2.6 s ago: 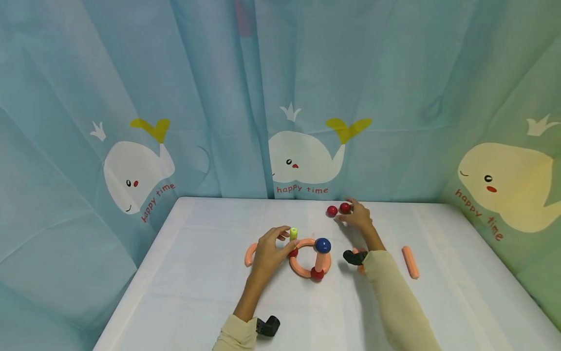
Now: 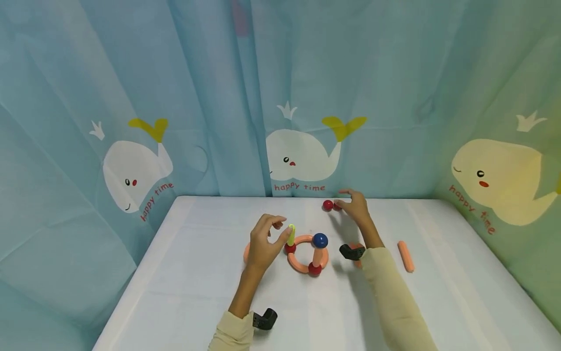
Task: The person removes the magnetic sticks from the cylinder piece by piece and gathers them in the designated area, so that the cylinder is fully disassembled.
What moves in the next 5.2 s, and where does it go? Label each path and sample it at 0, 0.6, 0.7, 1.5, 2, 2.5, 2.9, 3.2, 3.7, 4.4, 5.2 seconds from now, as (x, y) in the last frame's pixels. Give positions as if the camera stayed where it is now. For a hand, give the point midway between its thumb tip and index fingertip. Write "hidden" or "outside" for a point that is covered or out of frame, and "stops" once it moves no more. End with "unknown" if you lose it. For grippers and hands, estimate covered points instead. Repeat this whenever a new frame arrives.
left hand: (300, 226) (312, 244) (312, 243) (310, 243) (309, 242) (309, 242) (320, 248) (324, 251) (330, 255) stops
right hand: (349, 197) (335, 207) (334, 207) (335, 206) (338, 203) (338, 203) (338, 192) (343, 188) (330, 237) (330, 243) (328, 244)

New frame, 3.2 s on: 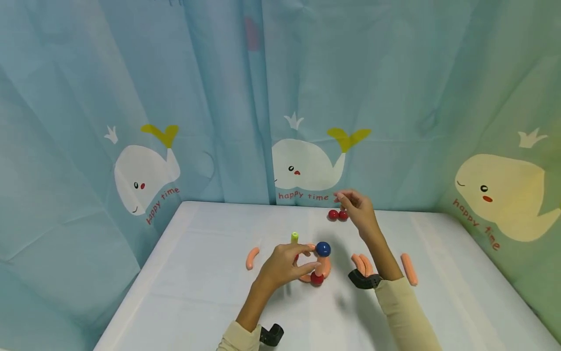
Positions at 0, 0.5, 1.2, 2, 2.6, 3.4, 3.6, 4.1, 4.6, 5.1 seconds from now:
blue magnetic ball: (323, 249) (323, 249) (322, 248) (322, 248) (324, 241) (351, 223) (360, 222) (359, 220) (356, 217) (354, 216)
right hand: (346, 197) (334, 244) (333, 250) (332, 252) (333, 243) (360, 224) (370, 221) (370, 220) (367, 218) (366, 217)

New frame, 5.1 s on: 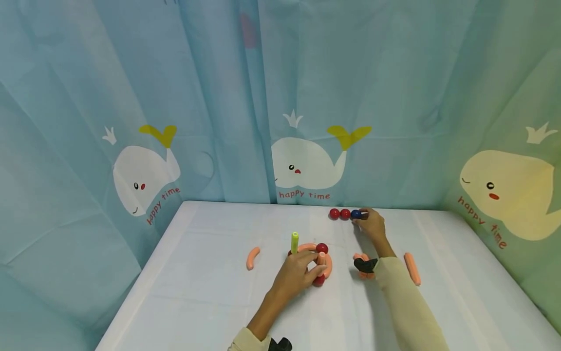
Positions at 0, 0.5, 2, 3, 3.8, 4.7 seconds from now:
straight peach magnetic stick: (321, 262) (321, 263) (320, 265) (330, 267) (333, 265) (335, 263)
left hand: (334, 267) (334, 266) (332, 273) (331, 279) stops
right hand: (369, 216) (370, 217) (332, 254) (335, 271) (341, 270) (343, 268)

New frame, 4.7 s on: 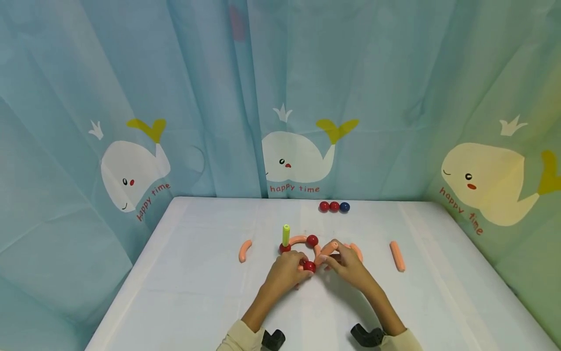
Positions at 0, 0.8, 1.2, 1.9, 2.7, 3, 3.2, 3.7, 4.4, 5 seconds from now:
straight peach magnetic stick: (325, 253) (339, 244) (360, 244) (406, 246) (407, 255) stops
left hand: (320, 269) (320, 269) (321, 270) (321, 269) (320, 268) (321, 268) (321, 269) (321, 269) (322, 259) (295, 250)
right hand: (333, 257) (346, 246) (369, 238) (418, 245) (423, 255) (420, 254) (416, 254) (415, 254) (421, 245) (360, 230)

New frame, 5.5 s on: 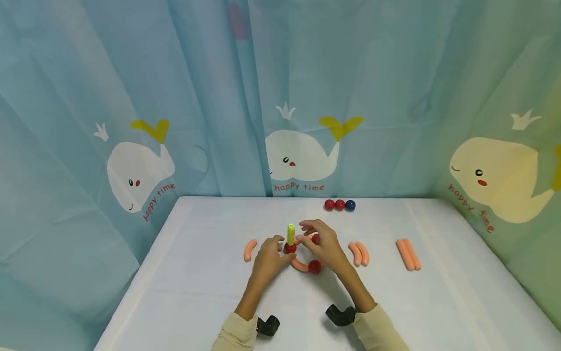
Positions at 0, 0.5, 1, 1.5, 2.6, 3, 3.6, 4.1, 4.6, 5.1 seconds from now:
straight lime-green magnetic stick: (291, 234) (293, 233) (302, 234) (302, 234) (305, 234) (314, 229) (323, 225) (353, 219) (400, 226) (425, 244)
right hand: (310, 232) (303, 234) (311, 233) (311, 234) (316, 234) (323, 227) (332, 225) (363, 217) (411, 224) (438, 246)

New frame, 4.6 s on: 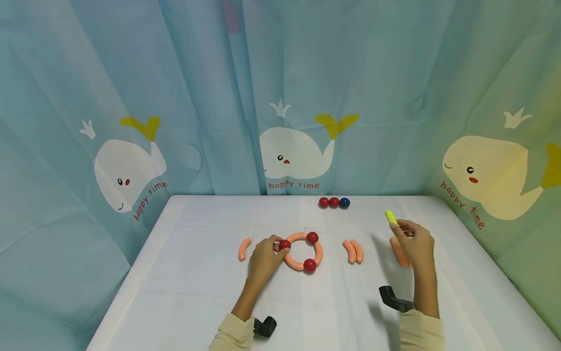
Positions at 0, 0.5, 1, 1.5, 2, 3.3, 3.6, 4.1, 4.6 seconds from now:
straight lime-green magnetic stick: (394, 224) (418, 242) (415, 248) stops
left hand: (296, 245) (296, 245) (296, 244) (296, 245) (296, 245) (296, 244) (295, 241) (308, 252) (311, 267)
right hand: (405, 222) (431, 243) (429, 249) (428, 248) (427, 247) (424, 227) (372, 221) (320, 256) (318, 266)

